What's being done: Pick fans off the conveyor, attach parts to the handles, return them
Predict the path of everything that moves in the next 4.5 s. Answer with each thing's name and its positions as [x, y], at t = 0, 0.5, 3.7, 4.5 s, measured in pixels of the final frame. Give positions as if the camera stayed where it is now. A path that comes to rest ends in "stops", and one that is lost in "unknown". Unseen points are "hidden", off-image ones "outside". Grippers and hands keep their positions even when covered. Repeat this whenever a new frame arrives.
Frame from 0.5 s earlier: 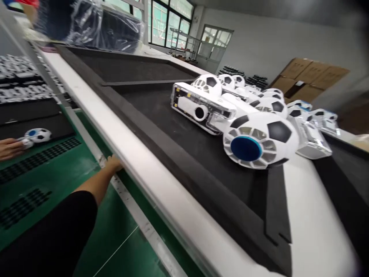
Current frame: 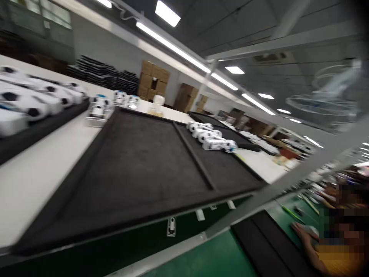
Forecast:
white soccer-ball handheld fan: hidden outside [187, 208] [187, 208]

